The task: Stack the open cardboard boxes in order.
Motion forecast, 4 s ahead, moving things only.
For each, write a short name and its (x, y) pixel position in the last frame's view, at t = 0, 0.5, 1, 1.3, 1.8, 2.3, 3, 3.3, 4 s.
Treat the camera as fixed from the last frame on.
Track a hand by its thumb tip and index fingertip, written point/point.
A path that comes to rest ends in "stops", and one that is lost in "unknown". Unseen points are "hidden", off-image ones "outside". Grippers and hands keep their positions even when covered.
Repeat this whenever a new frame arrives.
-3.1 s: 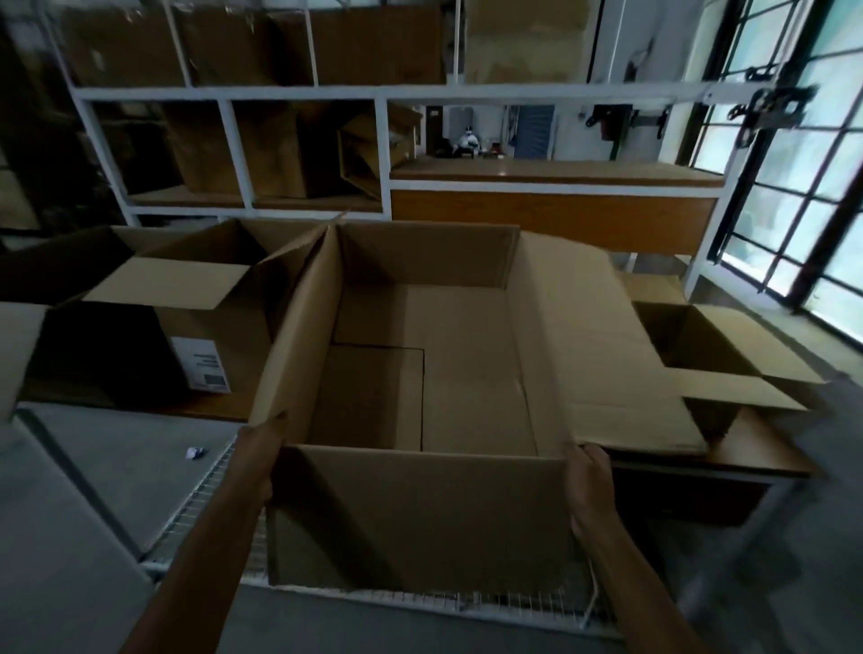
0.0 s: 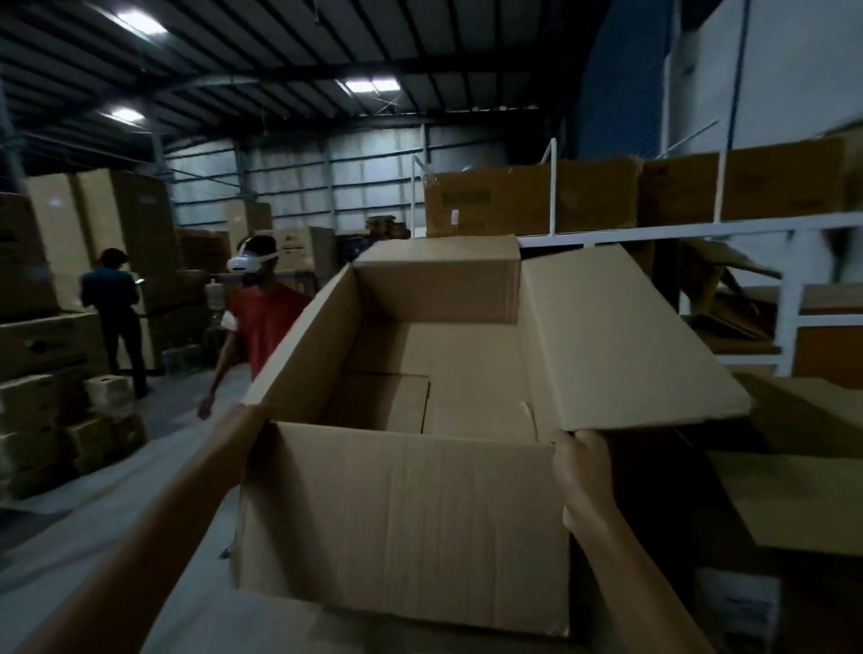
large open cardboard box: hidden hidden (469, 476) (468, 477) (466, 455) (462, 459) (453, 451) stops

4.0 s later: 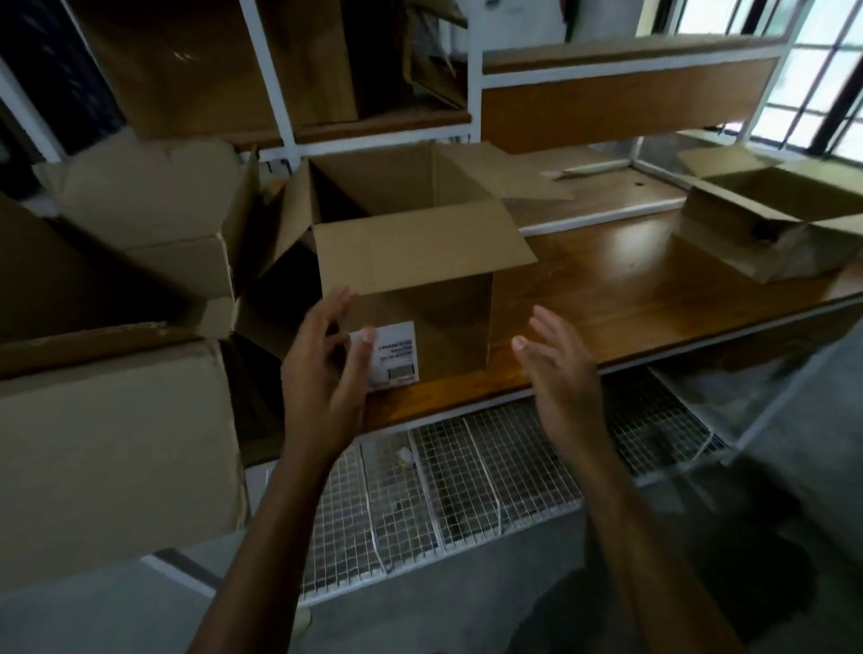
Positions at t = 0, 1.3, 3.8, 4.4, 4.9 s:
medium cardboard box with white label: (394, 263) (453, 226) (115, 259) (126, 258) (133, 246)
left hand: (363, 325)/(347, 288) (374, 187)/(268, 235) outside outside/(12, 250) (47, 323)/(68, 273)
right hand: (517, 336)/(533, 302) (552, 236)/(565, 237) (95, 240)/(108, 252) (5, 283)/(60, 243) (57, 333)/(97, 283)

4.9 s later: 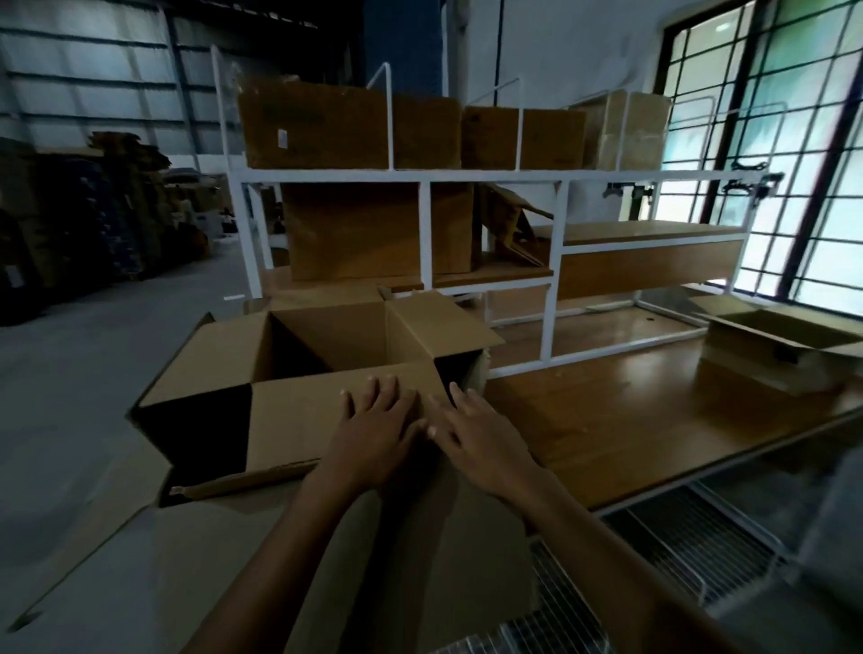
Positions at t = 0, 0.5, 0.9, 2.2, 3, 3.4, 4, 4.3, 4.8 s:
small open cardboard box: (779, 344) (779, 344) (779, 344) (779, 344) (801, 341) (804, 344) (805, 349) (804, 360) (802, 365)
left hand: (422, 416)/(409, 380) (653, 476)/(627, 426) (834, 560)/(799, 515) (858, 328)/(838, 319) (773, 343)/(741, 333) (791, 330)/(744, 350) (828, 368)/(813, 374) (859, 381)/(833, 401) outside
right hand: (429, 424)/(432, 387) (671, 509)/(696, 457) outside outside (859, 338)/(852, 350) (850, 341)/(843, 353) (857, 359)/(862, 363) (853, 360)/(859, 365) outside/(852, 387)

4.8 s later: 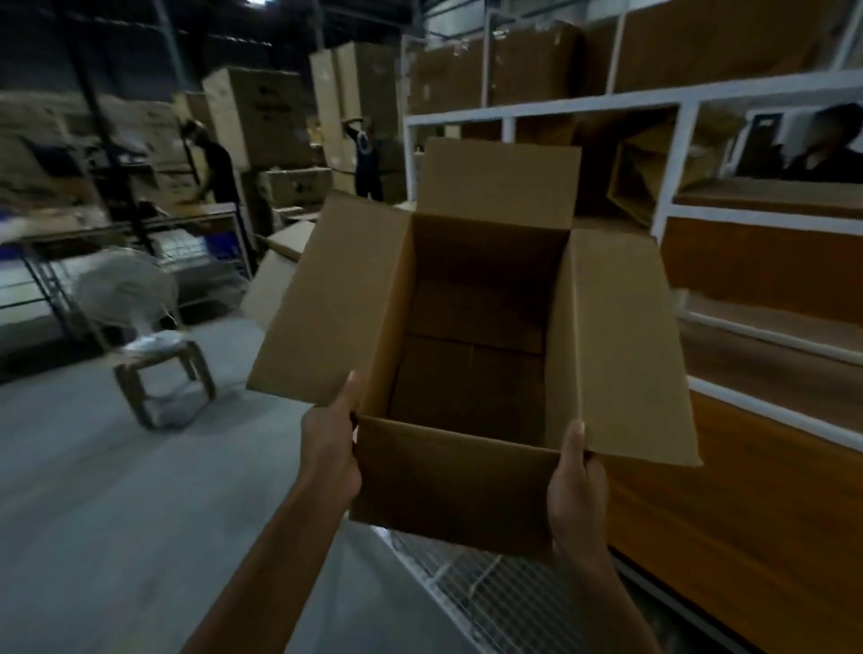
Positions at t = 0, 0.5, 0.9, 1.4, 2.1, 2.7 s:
small open cardboard box: (472, 351) (409, 192) (387, 140) (364, 149) (340, 196) (309, 204)
left hand: (355, 373)/(361, 379) (316, 203)/(318, 211) (312, 146)/(313, 151) (306, 144)/(311, 150) (301, 185)/(306, 200) (295, 190)/(295, 202)
right hand: (575, 423)/(547, 444) (468, 235)/(477, 246) (427, 166)/(435, 178) (378, 167)/(393, 178) (341, 188)/(343, 211) (294, 188)/(300, 193)

